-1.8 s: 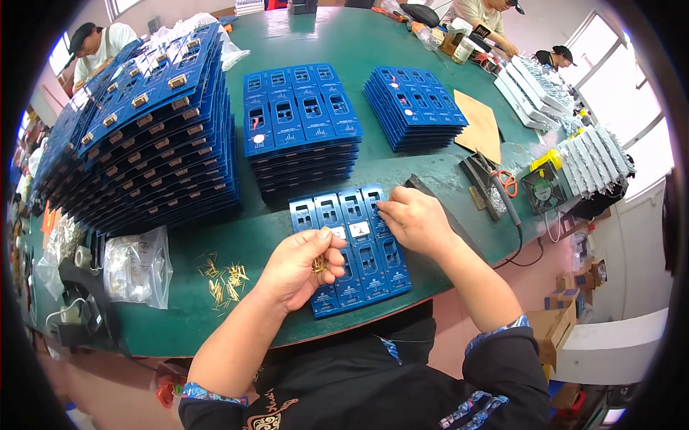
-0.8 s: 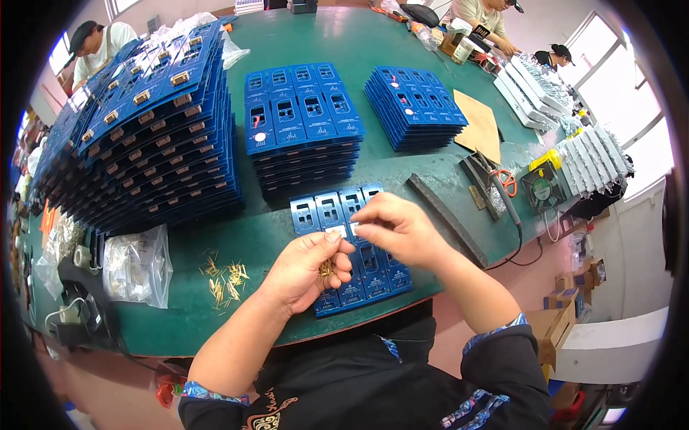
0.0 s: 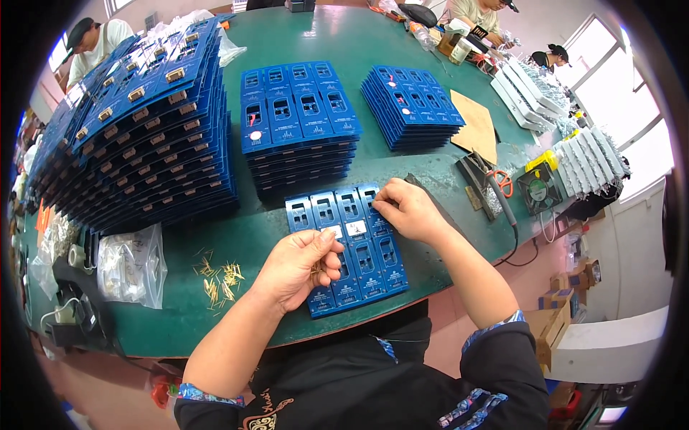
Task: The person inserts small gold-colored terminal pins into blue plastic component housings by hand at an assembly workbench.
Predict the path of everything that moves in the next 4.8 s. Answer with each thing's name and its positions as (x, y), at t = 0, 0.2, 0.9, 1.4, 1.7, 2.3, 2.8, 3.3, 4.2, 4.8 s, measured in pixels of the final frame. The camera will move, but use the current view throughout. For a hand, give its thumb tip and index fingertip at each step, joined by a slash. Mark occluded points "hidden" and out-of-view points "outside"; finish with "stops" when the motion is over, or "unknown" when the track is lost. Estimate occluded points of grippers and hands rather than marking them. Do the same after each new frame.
bunch of small gold terminal pins: (315, 270) (316, 269) (321, 283) (327, 291) (322, 280) (316, 270) (336, 285) (348, 284) (330, 291) (329, 290)
left hand: (328, 230)/(337, 249) (329, 232)/(337, 249) (347, 249)/(352, 261) (354, 264)/(356, 279) (345, 253)/(347, 267) (331, 246)/(339, 243) (351, 255)/(360, 263) (359, 251)/(366, 263) (343, 257)/(352, 270) (343, 257)/(348, 268)
right hand: (378, 206)/(381, 204) (377, 207)/(380, 206) (381, 218)/(374, 211) (364, 266)/(344, 258) (373, 257)/(358, 249) (395, 242)/(392, 236) (386, 244)/(385, 246) (372, 254)/(369, 255) (398, 249)/(402, 246) (395, 251)/(402, 249)

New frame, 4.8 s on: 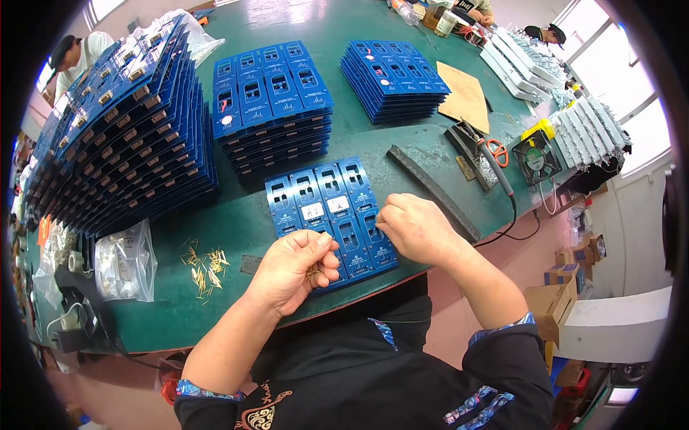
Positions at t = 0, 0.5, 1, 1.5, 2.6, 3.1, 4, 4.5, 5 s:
bunch of small gold terminal pins: (312, 271) (312, 271) (330, 279) (312, 274) (310, 271) (307, 274) (317, 275) stops
left hand: (325, 235)/(331, 247) (323, 234)/(332, 247) (342, 239)/(350, 255) (322, 234)/(333, 254) (322, 242)/(335, 248) (318, 245)/(331, 248) (328, 244)/(340, 255) (326, 241)/(338, 255) unknown
right hand: (382, 227)/(390, 224) (388, 235)/(384, 226) (357, 250)/(358, 244) (385, 226)/(387, 223) (387, 237)/(382, 229) (387, 236)/(382, 228) (348, 242)/(336, 229) (347, 248)/(336, 234) (391, 229)/(387, 226)

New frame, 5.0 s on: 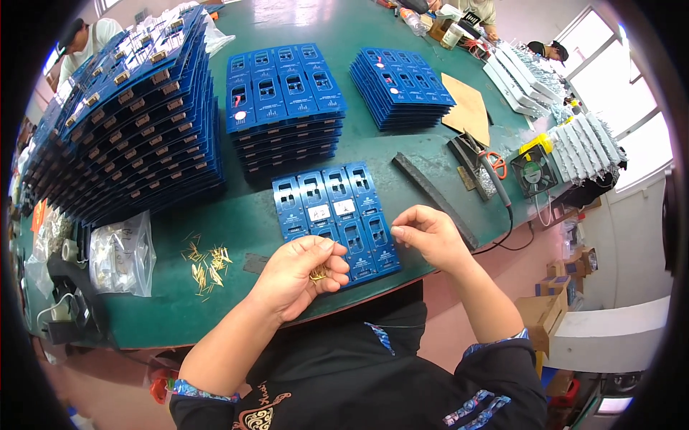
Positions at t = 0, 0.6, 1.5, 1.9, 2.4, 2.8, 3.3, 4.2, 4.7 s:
bunch of small gold terminal pins: (319, 275) (318, 275) (317, 276) (326, 281) (329, 284) (319, 274) (312, 269) stops
right hand: (393, 234)/(389, 231) (387, 235)/(388, 233) (390, 247)/(386, 238) (363, 251)/(356, 235) (368, 269)/(347, 253) (378, 243)/(370, 236) (383, 230)/(385, 227) (384, 237)/(381, 228) (381, 241)/(379, 230)

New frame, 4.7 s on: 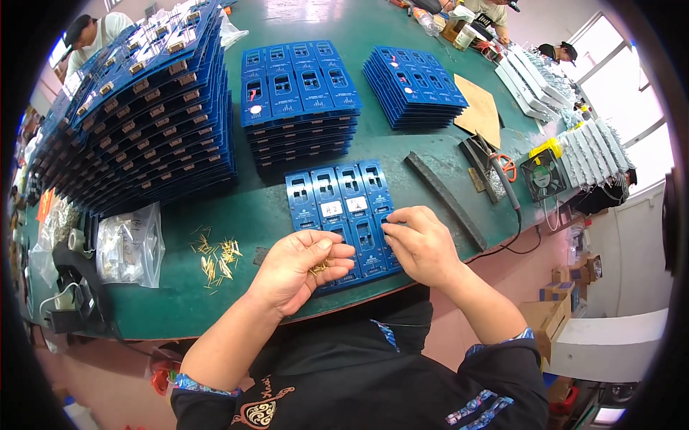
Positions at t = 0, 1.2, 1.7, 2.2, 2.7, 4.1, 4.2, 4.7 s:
bunch of small gold terminal pins: (319, 267) (307, 256) (304, 262) (301, 260) (303, 265) (310, 269) (301, 267) (301, 267)
left hand: (327, 238)/(339, 240) (309, 226)/(324, 230) (311, 234)/(323, 234) (306, 233)/(316, 231) (305, 227)/(315, 242) (320, 230)/(328, 246) (310, 228)/(317, 244) (307, 229)/(315, 244)
right hand: (392, 239)/(390, 229) (398, 234)/(402, 232) (396, 237)/(401, 235) (396, 243)/(396, 237) (359, 246)/(356, 233) (339, 234)/(341, 232) (368, 216)/(370, 215) (378, 232)/(383, 228)

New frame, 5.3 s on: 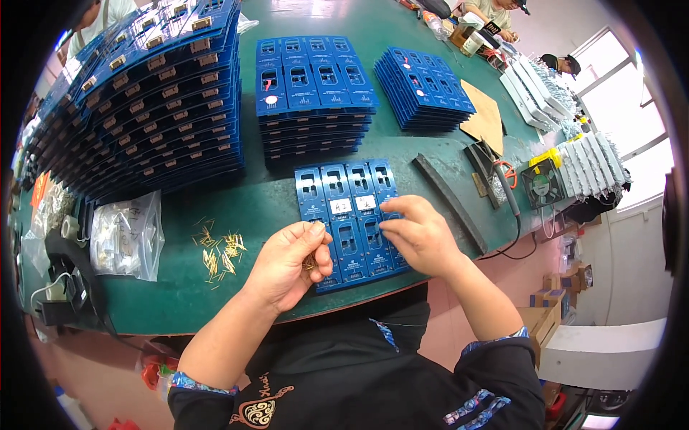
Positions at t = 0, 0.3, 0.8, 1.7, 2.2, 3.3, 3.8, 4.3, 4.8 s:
bunch of small gold terminal pins: (311, 262) (311, 262) (316, 265) (313, 269) (313, 268) (313, 266) (318, 269) (300, 255) (294, 254)
right hand: (390, 236)/(388, 228) (385, 241)/(384, 231) (344, 243)/(345, 236) (376, 236)/(368, 230) (381, 232)/(384, 230) (384, 243)/(382, 235) (344, 249)/(335, 221) (377, 231)/(375, 227) (376, 230)/(379, 227)

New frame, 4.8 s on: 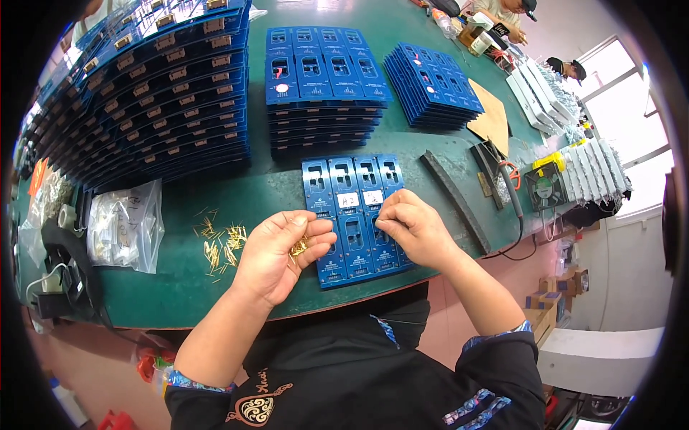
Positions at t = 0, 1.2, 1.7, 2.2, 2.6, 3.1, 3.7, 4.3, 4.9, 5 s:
bunch of small gold terminal pins: (298, 248) (303, 255) (302, 256) (304, 253) (308, 259) (310, 273) (290, 248) (290, 250) (287, 244) (285, 242)
left hand: (300, 216)/(312, 216) (312, 220)/(324, 225) (315, 225)/(326, 224) (311, 222)/(326, 224) (320, 231)/(332, 227) (329, 240)/(337, 253) (293, 220)/(306, 215) (296, 219)/(306, 219) (288, 214)/(300, 214) (285, 213)/(299, 213)
right hand: (382, 226)/(385, 223) (377, 229)/(381, 225) (379, 229)/(381, 226) (385, 234)/(384, 228) (389, 242)/(382, 232) (344, 241)/(335, 231) (391, 235)/(394, 232) (392, 236)/(396, 234) (393, 246)/(388, 238) (392, 246)/(387, 238)

